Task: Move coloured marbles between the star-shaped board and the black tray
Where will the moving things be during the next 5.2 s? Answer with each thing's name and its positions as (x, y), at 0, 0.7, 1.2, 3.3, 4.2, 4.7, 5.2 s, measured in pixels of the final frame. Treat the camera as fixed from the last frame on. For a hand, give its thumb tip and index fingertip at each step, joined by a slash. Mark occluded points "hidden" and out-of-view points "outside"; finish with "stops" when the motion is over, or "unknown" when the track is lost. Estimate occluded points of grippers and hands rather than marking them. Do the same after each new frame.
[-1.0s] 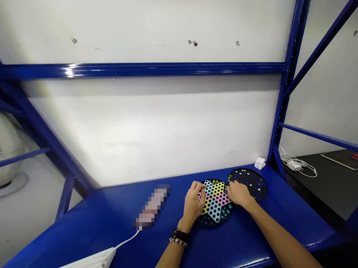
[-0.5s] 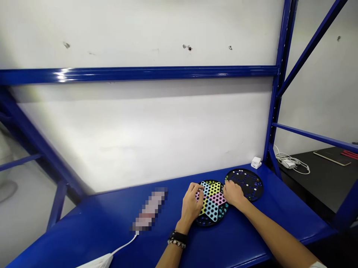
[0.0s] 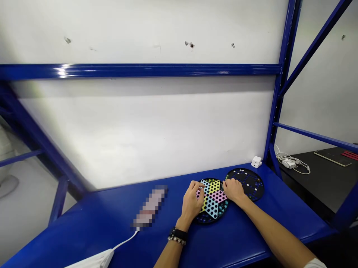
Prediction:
left hand: (202, 188)/(205, 188) (207, 190)/(211, 189) (240, 196)/(238, 194) (226, 184)/(226, 182) (197, 187)/(199, 185) stops
right hand: (224, 181)/(227, 186) (241, 165)/(240, 172) (241, 166)/(240, 171) (231, 167)/(223, 176) (239, 168)/(239, 169) (255, 176)/(256, 173) (247, 181)/(246, 177)

